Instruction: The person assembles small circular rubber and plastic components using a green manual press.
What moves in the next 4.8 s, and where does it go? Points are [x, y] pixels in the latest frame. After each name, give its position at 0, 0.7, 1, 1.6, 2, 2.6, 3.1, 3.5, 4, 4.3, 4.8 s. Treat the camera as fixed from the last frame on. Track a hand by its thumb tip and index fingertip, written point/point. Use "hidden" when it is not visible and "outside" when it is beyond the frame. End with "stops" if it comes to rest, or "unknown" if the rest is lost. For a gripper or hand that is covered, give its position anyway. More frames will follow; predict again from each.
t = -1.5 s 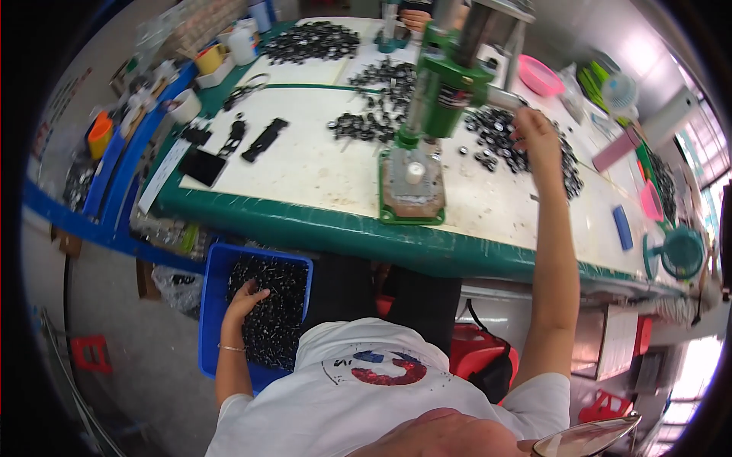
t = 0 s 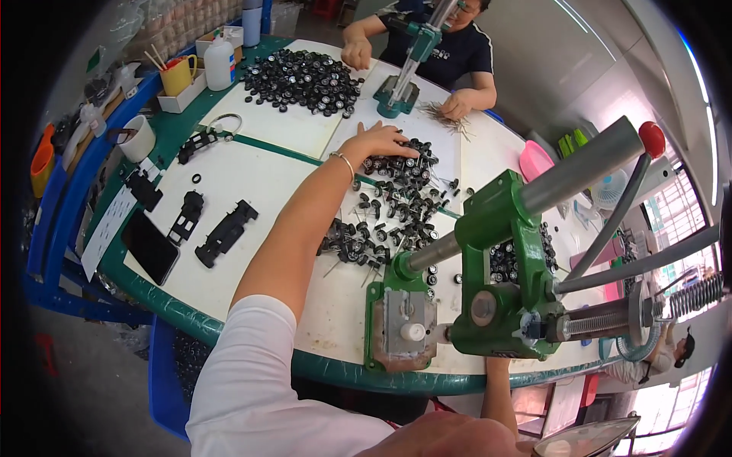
metal press lever with red knob: [612, 217] [612, 217] [612, 217] [612, 217] [612, 217] [612, 217] [612, 217] [612, 217] [612, 217] [612, 217] [574, 278]
pile of black wheels with axle pins: [391, 206] [350, 233] [371, 249] [365, 243] stops
black wheel with metal axle: hidden hidden [351, 233] [351, 233] [338, 158] [332, 250] [340, 359] [373, 395] [460, 371] [464, 374] [472, 382]
small black wheel: hidden hidden hidden hidden hidden [481, 289] [474, 303] [418, 326] stops
left hand: [416, 157]/[405, 138] [368, 217]/[365, 193] [337, 279]/[327, 233] [326, 229]/[311, 193] [332, 152]/[319, 132] [294, 215]/[301, 195] [304, 295]/[303, 288] [331, 316]/[330, 311] [419, 322]/[415, 313] [425, 318]/[423, 311] [424, 321]/[422, 314]
right hand: [481, 330]/[490, 318] [495, 300]/[493, 296] [497, 300]/[495, 296] [477, 303]/[485, 288] [480, 309]/[486, 292] [474, 295]/[482, 285] [465, 304]/[471, 290] [411, 325]/[413, 305] [477, 318]/[488, 292] [594, 255]/[580, 235] [670, 171]/[650, 180]

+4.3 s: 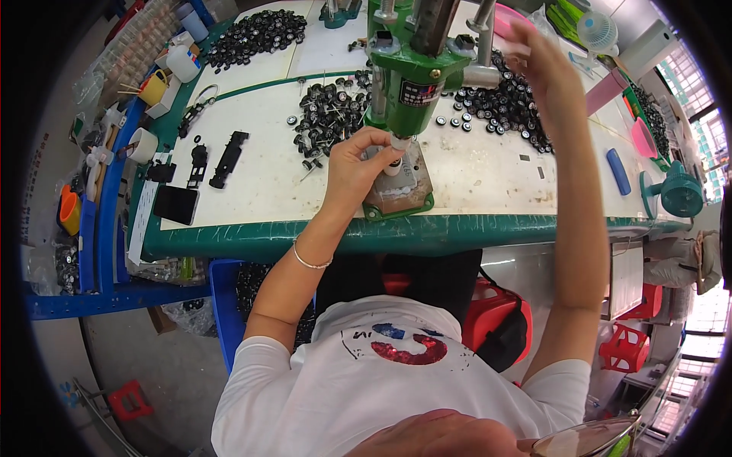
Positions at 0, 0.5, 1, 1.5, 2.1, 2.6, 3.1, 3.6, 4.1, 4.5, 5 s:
metal press lever with red knob: [486, 37] [491, 41] [526, 49] [529, 59] [482, 27] [482, 27] [482, 27] [482, 27] [482, 27] outside [464, 15]
black wheel with metal axle: [397, 149] [402, 150] [411, 146] [410, 151] [271, 185] [318, 172] [297, 186] [301, 183] [353, 162] stops
black wheel with metal axle: hidden hidden hidden hidden hidden hidden [326, 163] [351, 161] [405, 145] [406, 146] [401, 149]
small black wheel: hidden hidden hidden hidden hidden [470, 128] [457, 125] [390, 162] stops
left hand: [398, 152]/[396, 148] [397, 154]/[394, 149] [395, 156]/[393, 151] [390, 160]/[386, 143] [303, 173]/[301, 167] [324, 169]/[320, 167] [331, 172]/[329, 168] [353, 173]/[351, 165] [404, 157]/[402, 149] [406, 152]/[408, 145] [401, 157]/[399, 151]
right hand: [531, 35]/[512, 28] outside unknown

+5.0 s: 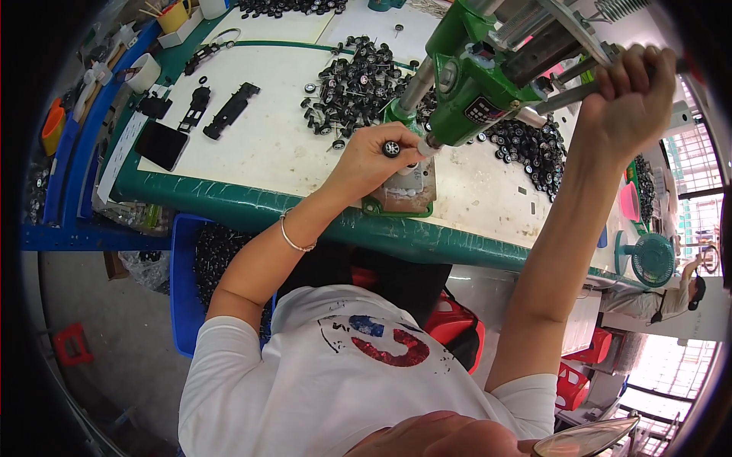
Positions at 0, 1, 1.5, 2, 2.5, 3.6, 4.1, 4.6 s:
metal press lever with red knob: [600, 87] [560, 68] [555, 79] stops
black wheel with metal axle: [391, 149] [318, 130] [308, 148] [332, 145] [306, 150] [333, 141] [336, 143] [340, 146]
black wheel with metal axle: [422, 151] [326, 124] [315, 142] [341, 137] [295, 124] [334, 127] [337, 129] [342, 133]
black wheel with metal axle: hidden hidden hidden hidden [342, 125] [376, 136] stops
small black wheel: hidden hidden [498, 154] [490, 152] [411, 160] stops
left hand: [420, 159]/[419, 152] [350, 128]/[347, 125] [330, 149]/[321, 144] [348, 149]/[342, 138] [335, 123]/[337, 123] [375, 148]/[374, 144] stops
right hand: [662, 49]/[642, 54] [585, 12]/[567, 12] [498, 161]/[503, 155] [488, 160]/[492, 149] [413, 169]/[411, 151] [409, 170]/[408, 155] [408, 170]/[410, 152] [406, 173]/[414, 153]

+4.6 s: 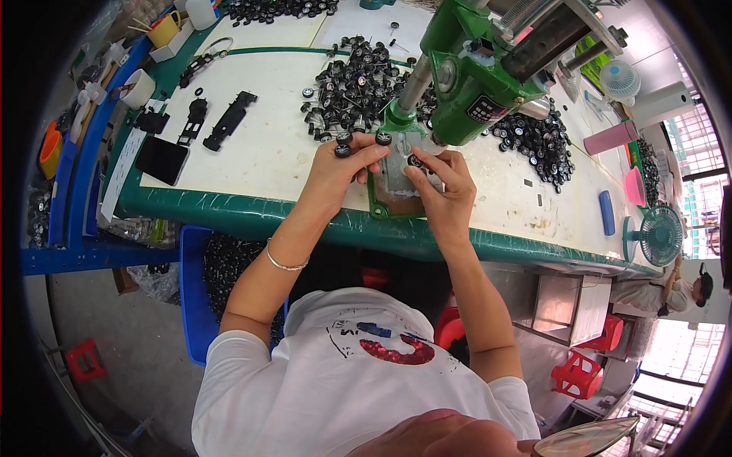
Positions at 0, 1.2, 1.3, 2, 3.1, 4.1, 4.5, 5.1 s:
metal press lever with red knob: [555, 71] [555, 71] [555, 71] [555, 71] [555, 71] [555, 71] [579, 95] [640, 140]
black wheel with metal axle: [342, 150] [279, 176] [279, 177] [289, 174] [370, 174] [376, 147] [381, 152] [377, 160]
black wheel with metal axle: [343, 137] [281, 164] [280, 165] [289, 161] [367, 160] [376, 132] [381, 137] [378, 148]
black wheel with metal axle: [383, 138] [315, 156] [316, 157] [324, 156] [406, 160] [416, 148] [417, 152] [414, 158]
left hand: [382, 150]/[382, 146] [317, 166]/[323, 160] [317, 166]/[323, 160] [328, 164]/[332, 159] [403, 167]/[407, 154] [420, 154]/[420, 146] [420, 156]/[419, 150] [414, 160]/[411, 153]
right hand: [410, 173]/[417, 153] [435, 180]/[420, 162] [432, 180]/[423, 161] [415, 173]/[414, 155] [417, 154]/[415, 158] [597, 14]/[566, 8] outside [683, 132]/[651, 140]

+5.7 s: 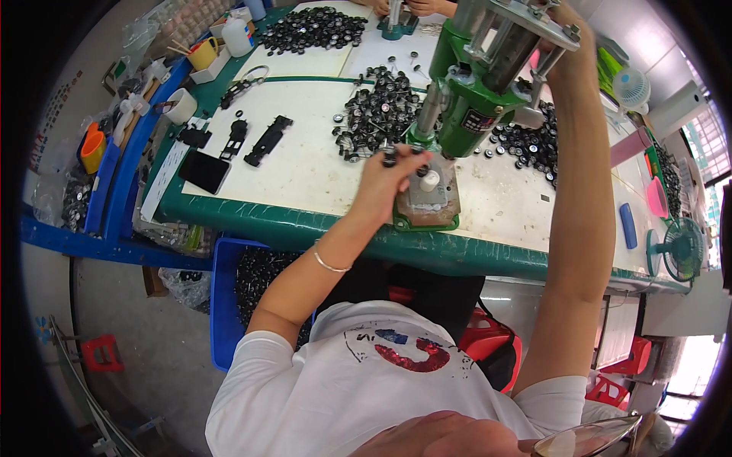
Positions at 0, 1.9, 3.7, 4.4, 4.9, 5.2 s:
metal press lever with red knob: [541, 69] [531, 73] [535, 78] [554, 95] [568, 117] [603, 119]
black wheel with metal axle: [389, 161] hidden [400, 161] [400, 167] [412, 170] [412, 165]
black wheel with metal axle: [389, 151] hidden [398, 148] [398, 154] [409, 158] [407, 153]
black wheel with metal axle: hidden [356, 113] [434, 165] [434, 170] [445, 168] [440, 165]
left hand: [418, 161]/[416, 155] [341, 126]/[354, 118] [433, 168]/[433, 166] [432, 175]/[430, 170] [438, 176]/[440, 165] [439, 172]/[440, 158]
right hand: outside [430, 177]/[429, 169] outside [623, 29]/[598, 27] [649, 118]/[625, 125] [639, 98]/[615, 122]

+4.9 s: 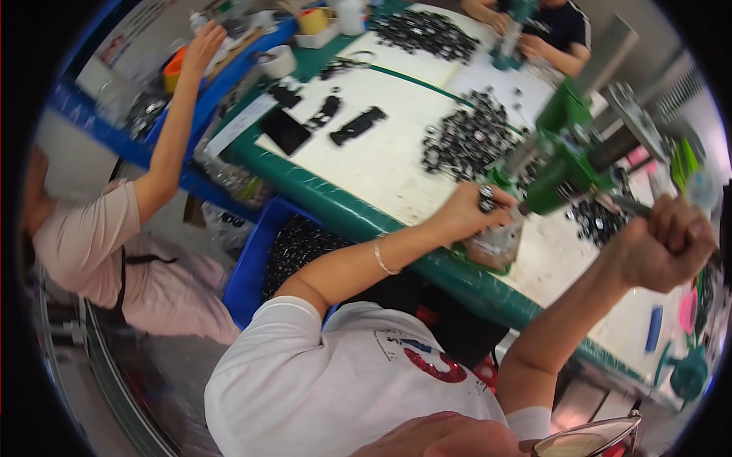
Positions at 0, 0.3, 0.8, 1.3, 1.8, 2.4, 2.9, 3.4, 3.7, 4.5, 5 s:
metal press lever with red knob: [646, 214] [675, 230] [653, 108] [627, 158] stops
black wheel with metal axle: [485, 205] [487, 200] [448, 198] [348, 185] hidden hidden hidden hidden hidden hidden hidden
black wheel with metal axle: [486, 192] [486, 188] [453, 185] [342, 161] hidden hidden hidden hidden hidden hidden hidden
black wheel with metal axle: [516, 214] [513, 210] [470, 189] hidden hidden hidden hidden hidden hidden hidden hidden
black wheel with metal axle: hidden hidden hidden hidden hidden hidden hidden [437, 168] [450, 156] [493, 193] [512, 208]
small black wheel: hidden hidden hidden hidden hidden [536, 216] [522, 214] [498, 217] stops
left hand: [508, 219]/[512, 210] [510, 216]/[515, 203] [466, 171]/[476, 166] [368, 165]/[362, 168] [309, 262]/[313, 244] [447, 174]/[453, 166] [447, 173]/[449, 169] [439, 170]/[439, 168] [446, 164]/[449, 154] [488, 206]/[487, 198] [506, 215]/[506, 210]
right hand: [710, 237]/[689, 236] [708, 214]/[682, 230] [659, 88]/[642, 79] [540, 212]/[546, 202] [523, 207]/[529, 199] [526, 212]/[531, 206] [522, 220]/[525, 213] [494, 227]/[503, 211] [508, 231]/[519, 212] [495, 227]/[503, 207] [606, 200]/[608, 184]

